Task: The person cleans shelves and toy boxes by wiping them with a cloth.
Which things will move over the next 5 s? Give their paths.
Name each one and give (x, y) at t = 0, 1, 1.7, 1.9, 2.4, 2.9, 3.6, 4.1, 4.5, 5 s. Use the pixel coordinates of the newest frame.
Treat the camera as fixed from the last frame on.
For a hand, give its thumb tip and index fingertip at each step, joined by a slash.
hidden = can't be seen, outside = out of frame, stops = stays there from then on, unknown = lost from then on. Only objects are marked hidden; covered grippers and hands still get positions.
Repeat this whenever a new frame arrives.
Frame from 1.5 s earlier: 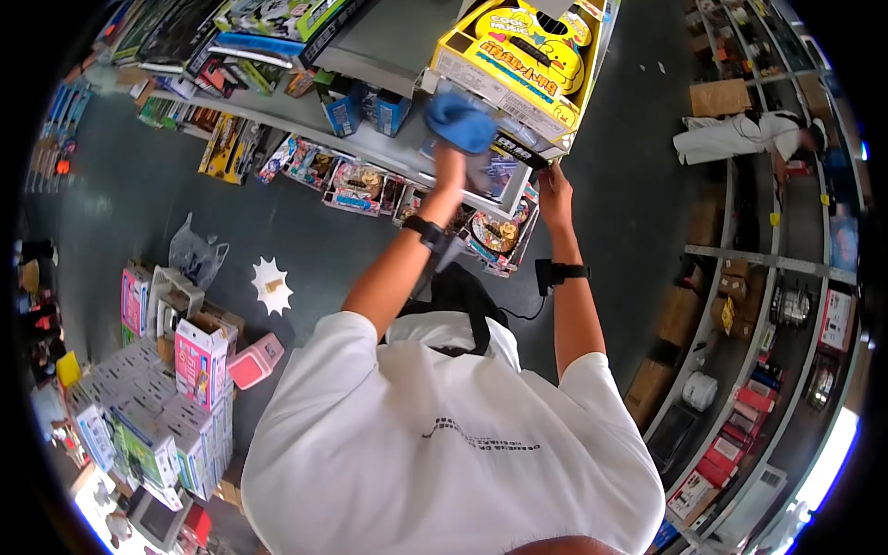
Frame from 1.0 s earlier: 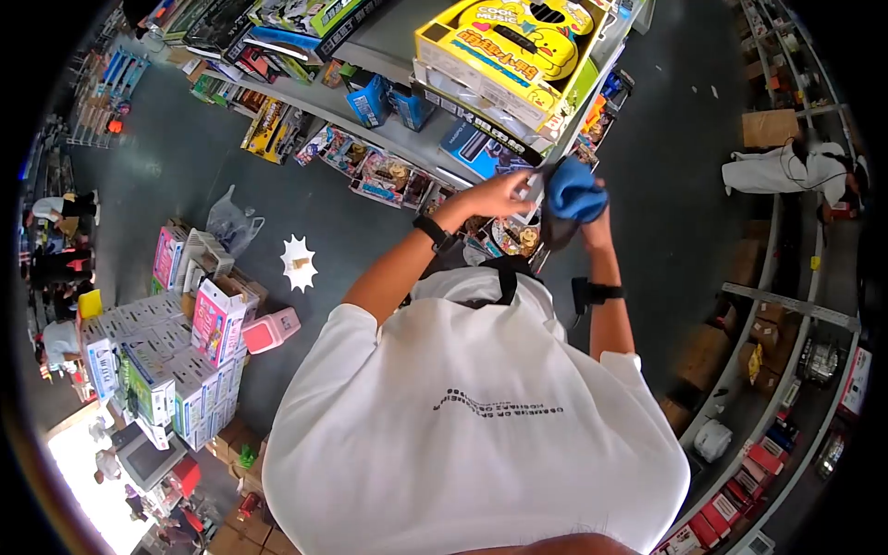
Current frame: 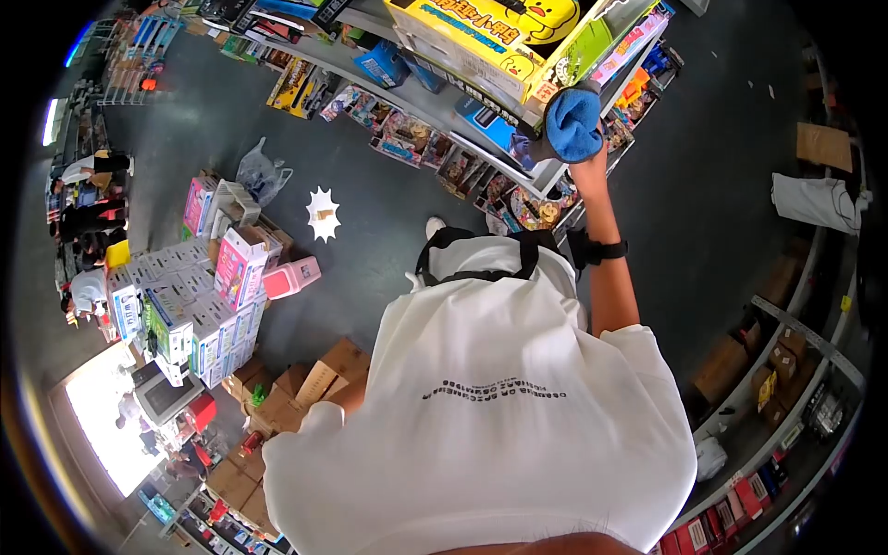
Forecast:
blue and gray cleaning cloth: (570, 125) (577, 124) (561, 129) (608, 60) (566, 26) (576, 57) (557, 94) (581, 68) (579, 79) (548, 116)
left hand: (395, 312)/(397, 316) (400, 299)/(402, 297) (439, 143)/(450, 137) (469, 98)/(478, 88) (497, 68)/(503, 37) (503, 66)/(500, 32) unknown
right hand: (562, 131)/(573, 105) (562, 124)/(579, 101) (557, 134)/(580, 98) (607, 82)/(622, 58) (563, 45)/(582, 2) (569, 76)/(588, 35) (549, 103)/(562, 64) (576, 65)/(598, 40) (578, 73)/(601, 40) (548, 121)/(560, 82)

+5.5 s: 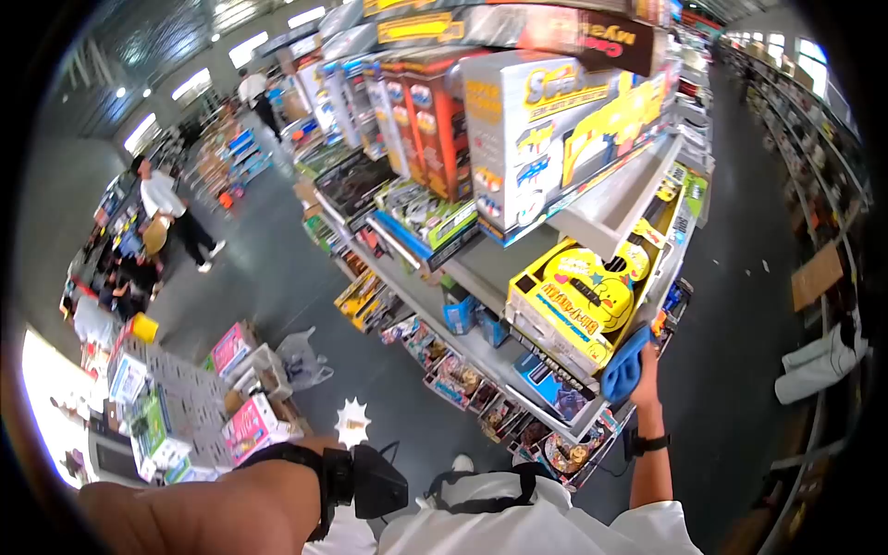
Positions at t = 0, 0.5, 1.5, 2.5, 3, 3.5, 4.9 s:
blue and gray cleaning cloth: (626, 365) (628, 347) (639, 329) (613, 381) (612, 381) (609, 380) (439, 322)
right hand: (620, 365)/(633, 336) (627, 345)/(646, 312) (640, 324)/(649, 301) (613, 378)/(630, 346) (613, 378)/(631, 344) (613, 377)/(631, 368) (578, 352)/(581, 324)

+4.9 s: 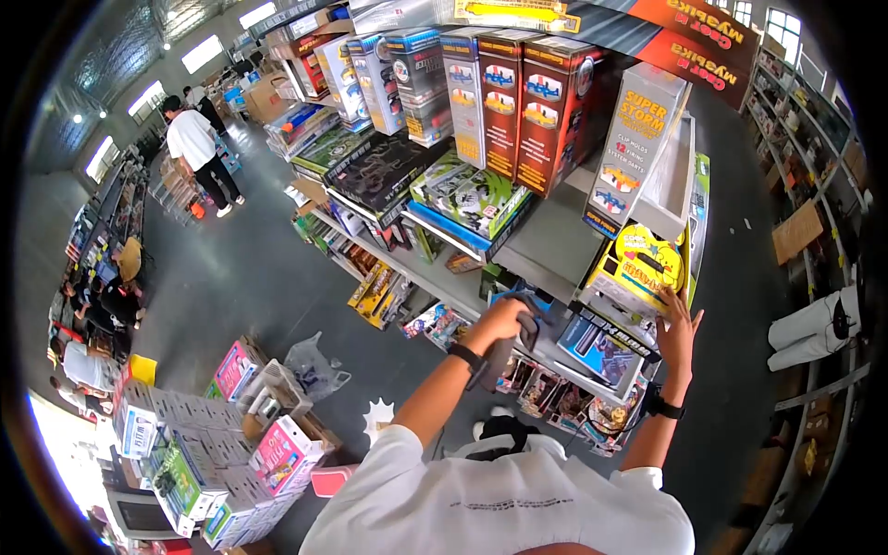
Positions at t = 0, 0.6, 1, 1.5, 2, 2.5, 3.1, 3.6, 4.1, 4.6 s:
blue and gray cleaning cloth: (518, 314) (432, 187) (446, 188) (444, 193) (356, 168) (356, 175) (334, 166) (324, 169) (303, 155) (297, 149)
left hand: (519, 320)/(530, 312) (443, 214)/(449, 189) (428, 216)/(440, 192) (447, 225)/(455, 193) (342, 163)/(333, 152) (349, 193)/(348, 179) (328, 196)/(326, 186) (308, 177)/(308, 172) (292, 168)/(288, 148) (285, 160)/(286, 147)
right hand: (658, 323)/(659, 298) (490, 251)/(487, 231) (479, 228)/(481, 210) (475, 213)/(478, 206) (446, 220)/(454, 200) (350, 205)/(358, 180) (337, 192)/(339, 171) (342, 182)/(340, 169) (311, 172)/(311, 161) (307, 165)/(309, 155)

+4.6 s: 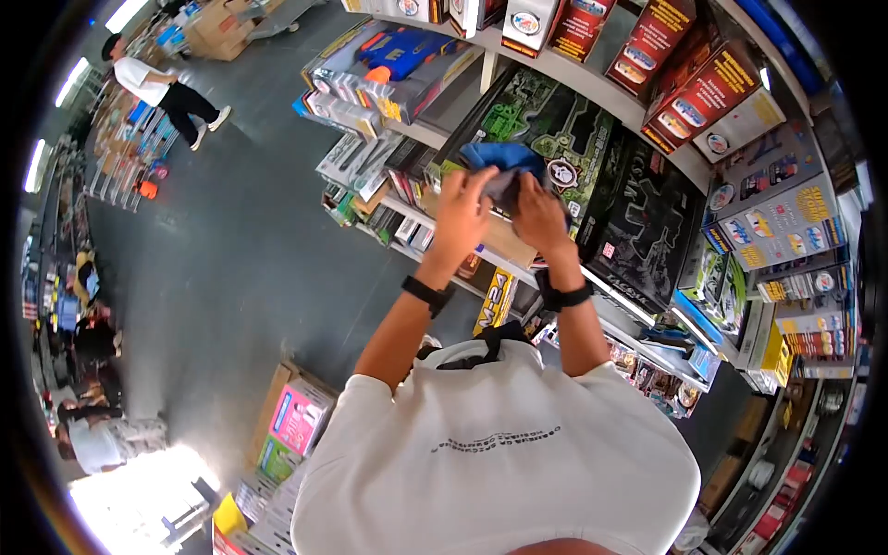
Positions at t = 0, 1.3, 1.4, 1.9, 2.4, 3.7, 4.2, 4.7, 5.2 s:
blue and gray cleaning cloth: (504, 171) (403, 91) (363, 83) (299, 70) (317, 60) (332, 34) (308, 67) (324, 44) (340, 38)
left hand: (488, 202)/(496, 174) (63, 352)/(58, 341) (64, 296)/(65, 295) (308, 97)/(299, 57) (314, 85)/(317, 53) (327, 43)/(325, 24) (303, 71)/(298, 67) (319, 53)/(320, 45) (335, 40)/(326, 25)
right hand: (519, 205)/(520, 182) (405, 91)/(420, 73) (368, 90)/(372, 74) (294, 74)/(312, 47) (340, 85)/(354, 67) stops

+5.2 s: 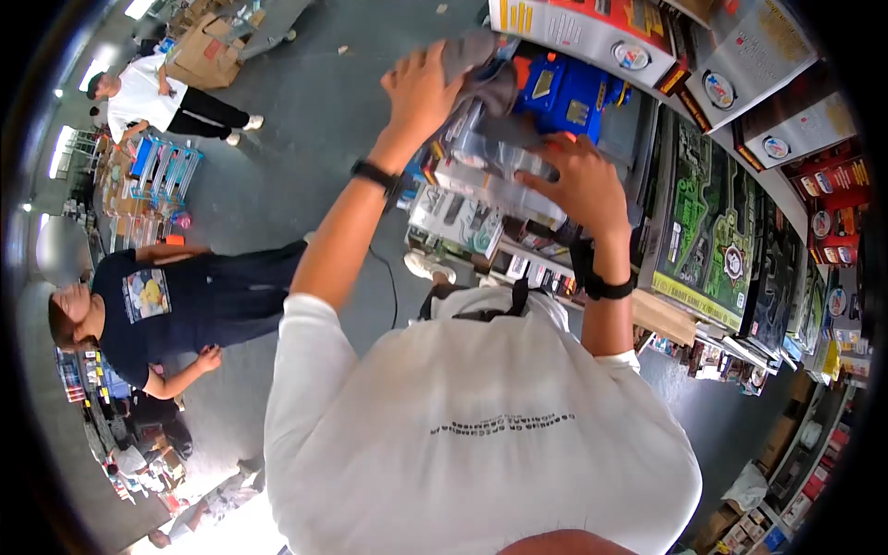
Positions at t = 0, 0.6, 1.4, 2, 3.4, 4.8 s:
blue and gray cleaning cloth: (476, 72) (466, 125) (521, 122) (461, 147) (424, 104) (439, 94)
left hand: (468, 76)/(442, 47) (470, 157)/(437, 132) (504, 156)/(499, 105) (447, 164)/(471, 137) (425, 106)/(417, 75) (435, 113)/(430, 88)
right hand: (524, 176)/(538, 151) (515, 172)/(528, 142) (531, 183)/(544, 160) (528, 178)/(545, 159) (547, 120)/(560, 124) (567, 132)/(582, 129)

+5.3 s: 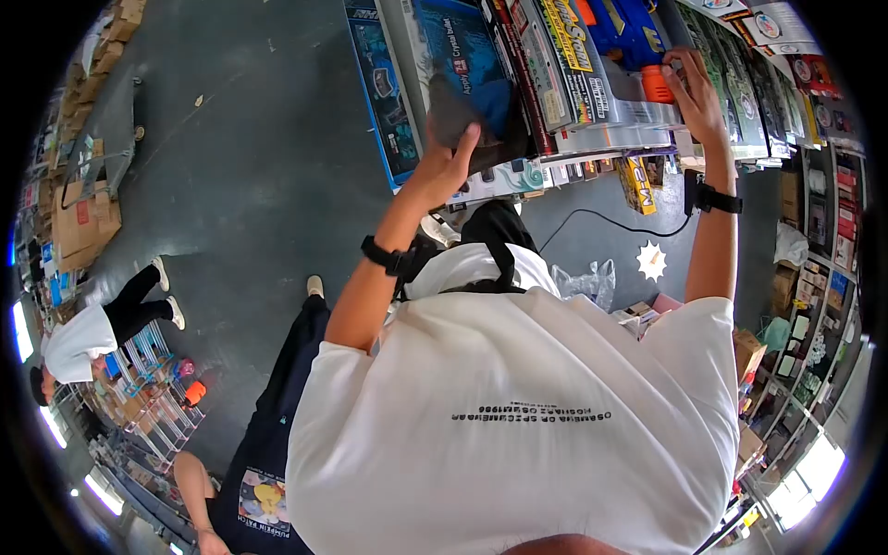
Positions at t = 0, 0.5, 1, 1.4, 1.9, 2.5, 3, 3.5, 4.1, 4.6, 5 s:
blue and gray cleaning cloth: (476, 122) (444, 18) (442, 40) (465, 154) (493, 199) (458, 142) (478, 136) (443, 125) (492, 137) (457, 169) (519, 179)
left hand: (478, 131)/(447, 109) (462, 25)/(402, 9) (455, 38)/(407, 30) (462, 167)/(455, 148) (488, 217)/(476, 191) (443, 197)/(429, 196) (458, 187)/(438, 177) (460, 188)/(440, 180) (467, 197)/(437, 179) (465, 202)/(437, 179) (466, 201)/(444, 186)
right hand: (666, 69)/(667, 58) (662, 68)/(663, 56) (662, 68)/(663, 58) (660, 70)/(663, 60) (527, 221)/(503, 202) (474, 133)/(448, 115) (488, 122)/(470, 106) (453, 127)/(441, 113) (496, 139)/(492, 122) (471, 190)/(454, 169) (524, 201)/(511, 179)

